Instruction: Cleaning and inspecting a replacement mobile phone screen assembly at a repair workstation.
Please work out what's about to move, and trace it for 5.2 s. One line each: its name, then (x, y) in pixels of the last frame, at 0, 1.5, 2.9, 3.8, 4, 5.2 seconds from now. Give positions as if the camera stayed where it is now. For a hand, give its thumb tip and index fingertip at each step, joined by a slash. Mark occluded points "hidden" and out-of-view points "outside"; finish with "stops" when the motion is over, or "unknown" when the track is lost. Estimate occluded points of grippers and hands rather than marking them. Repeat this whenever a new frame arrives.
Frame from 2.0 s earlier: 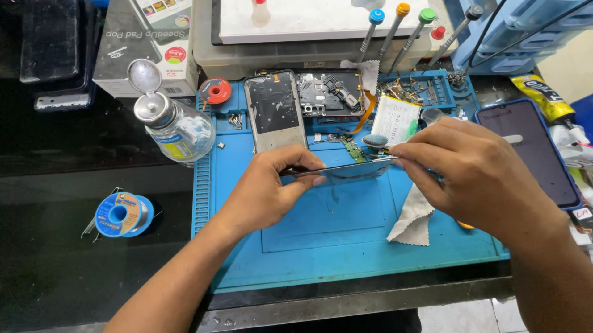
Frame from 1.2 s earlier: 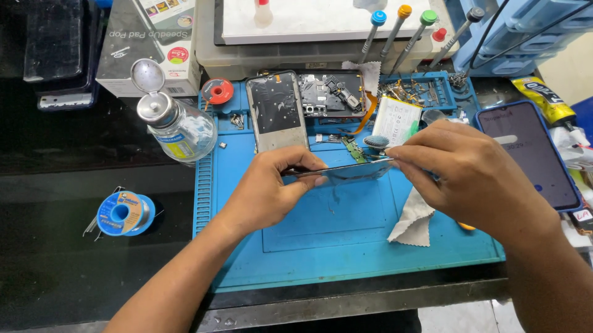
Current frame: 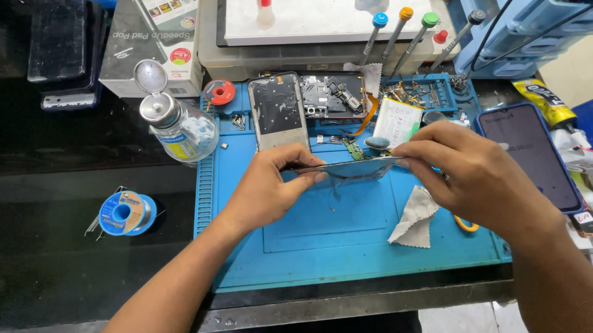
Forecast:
right hand: (403, 170)/(397, 148) (404, 160)/(385, 155) (395, 159)/(378, 158) (403, 162)/(391, 158) (401, 162)/(388, 159) (381, 174)/(376, 149)

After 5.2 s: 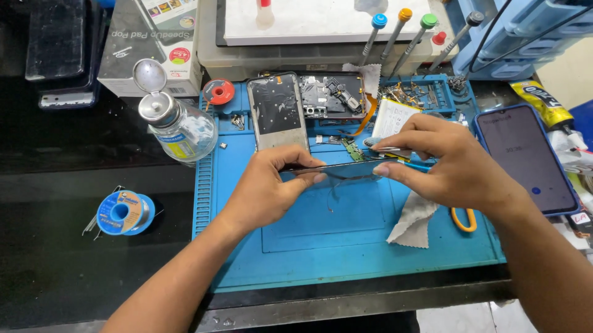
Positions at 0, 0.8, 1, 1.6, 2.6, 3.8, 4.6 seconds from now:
metal tweezers: (394, 151) (382, 137) (399, 135) (374, 132) (366, 126) (388, 123) (361, 129)
right hand: (380, 173)/(374, 149) (348, 165)/(373, 166) (373, 162)/(374, 161) (347, 168)/(348, 150) (339, 171)/(340, 146) (369, 166)/(370, 139) (332, 173)/(334, 146)

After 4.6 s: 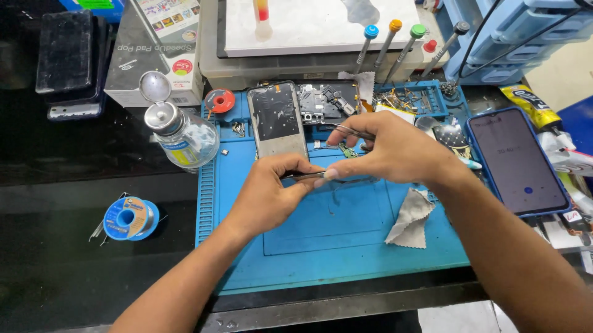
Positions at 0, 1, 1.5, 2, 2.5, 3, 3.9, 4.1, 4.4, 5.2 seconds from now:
phone screen assembly: (337, 179) (341, 173) (337, 173) (302, 181) (327, 180) (303, 181) (315, 180) (308, 180) (312, 180) (294, 178)
metal tweezers: (357, 133) (395, 155) (404, 142) (340, 154) (367, 154) (346, 154) (348, 152) (344, 153) (343, 150) (326, 149)
left hand: (322, 181)/(321, 182) (324, 180)/(324, 177) (324, 181)/(323, 178) (325, 180)/(317, 184) (327, 188)/(322, 184) (327, 180)/(317, 187) (328, 185)/(320, 184) (328, 182)/(320, 186) (327, 185)/(323, 183) (306, 185)/(303, 182)
right hand: (329, 175)/(331, 150) (392, 149)/(405, 158) (388, 167)/(371, 154) (312, 186)/(332, 176) (339, 181)/(341, 174) (316, 181)/(338, 180) (330, 173)/(331, 178) (326, 174)/(331, 181) (327, 174)/(330, 181) (310, 174)/(304, 173)

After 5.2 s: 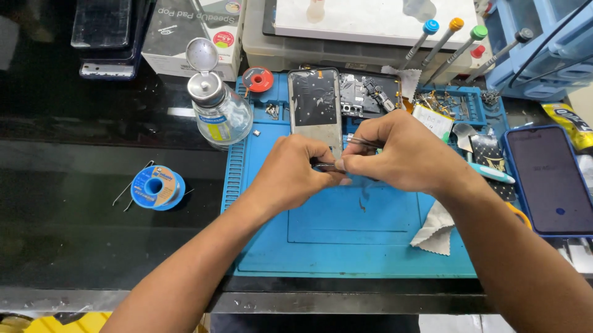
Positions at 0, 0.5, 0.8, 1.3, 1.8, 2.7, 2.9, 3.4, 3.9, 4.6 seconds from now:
phone screen assembly: (329, 167) (328, 167) (326, 169) (332, 171) (349, 171) (351, 171) (352, 170) (343, 168) (351, 169) (337, 167)
metal tweezers: (368, 142) (367, 142) (367, 143) (371, 146) (357, 170) (352, 164) (349, 164) (340, 165) (350, 164) (335, 164)
left hand: (340, 177)/(338, 173) (343, 173)/(337, 174) (342, 172)/(336, 177) (344, 175)/(338, 176) (350, 177)/(342, 179) (352, 178)/(362, 163) (352, 177)/(363, 162) (353, 178)/(360, 169) stops
right hand: (348, 165)/(341, 164) (347, 165)/(346, 166) (343, 168)/(349, 169) (350, 168)/(351, 170) (373, 180)/(371, 170) (366, 170)/(360, 161) (369, 166)/(355, 158) (361, 164)/(346, 159) (373, 163)/(360, 160) (357, 163)/(344, 161)

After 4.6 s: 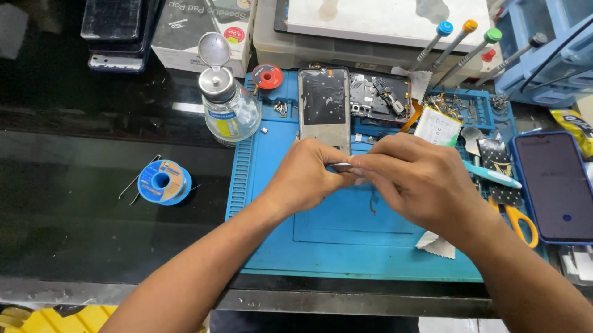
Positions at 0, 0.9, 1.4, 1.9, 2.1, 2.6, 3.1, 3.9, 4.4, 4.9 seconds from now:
phone screen assembly: (345, 168) (342, 169) (391, 174) (400, 163) (405, 163) (397, 177) (404, 166) (389, 168) (404, 143) (386, 151)
metal tweezers: (345, 165) (341, 166) (403, 163) (428, 167) (443, 162) (435, 168) (443, 141) (416, 142) (443, 126) (425, 135)
left hand: (364, 178)/(368, 173) (365, 178)/(369, 174) (371, 178)/(374, 162) (362, 142)/(377, 132) (340, 118)/(360, 117) (371, 152)/(364, 149) (320, 106)/(332, 139) (337, 119)/(340, 127) (359, 146)/(363, 157) (374, 154)/(386, 153)
right hand: (367, 164)/(354, 162) (362, 168)/(351, 163) (389, 186)/(393, 160) (399, 173)/(409, 165) (412, 173)/(429, 161) (404, 183)/(417, 170) (423, 155)/(432, 142) (403, 151)/(400, 144) (425, 133)/(415, 124) (406, 141)/(401, 133)

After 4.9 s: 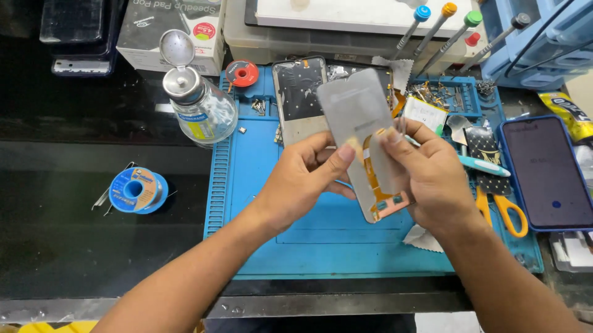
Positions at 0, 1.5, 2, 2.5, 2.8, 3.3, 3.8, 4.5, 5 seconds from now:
phone screen assembly: (367, 144) (274, 108) (290, 122) (335, 164) (337, 179) (337, 178) (334, 178) (332, 177) (334, 167)
metal tweezers: (402, 127) (475, 151) (474, 177) stops
gray cleaning cloth: (423, 239) (423, 239) (431, 234) (324, 89) (148, 44) (139, 82) (148, 80) (144, 85) (260, 44)
left hand: (351, 149)/(365, 147) (244, 76)/(307, 68) (257, 82)/(321, 86) (323, 123)/(370, 136) (326, 121)/(372, 156) (334, 123)/(369, 137) (318, 106)/(363, 126) (312, 107)/(360, 123) (308, 106)/(377, 143)
right hand: (388, 133)/(384, 124) (477, 160)/(475, 146) (432, 243)/(416, 214) (370, 88)/(363, 64) (188, 48)/(174, 48) (210, 87)/(184, 91) (207, 76)/(181, 85) (205, 82)/(184, 92) (298, 20)/(267, 2)

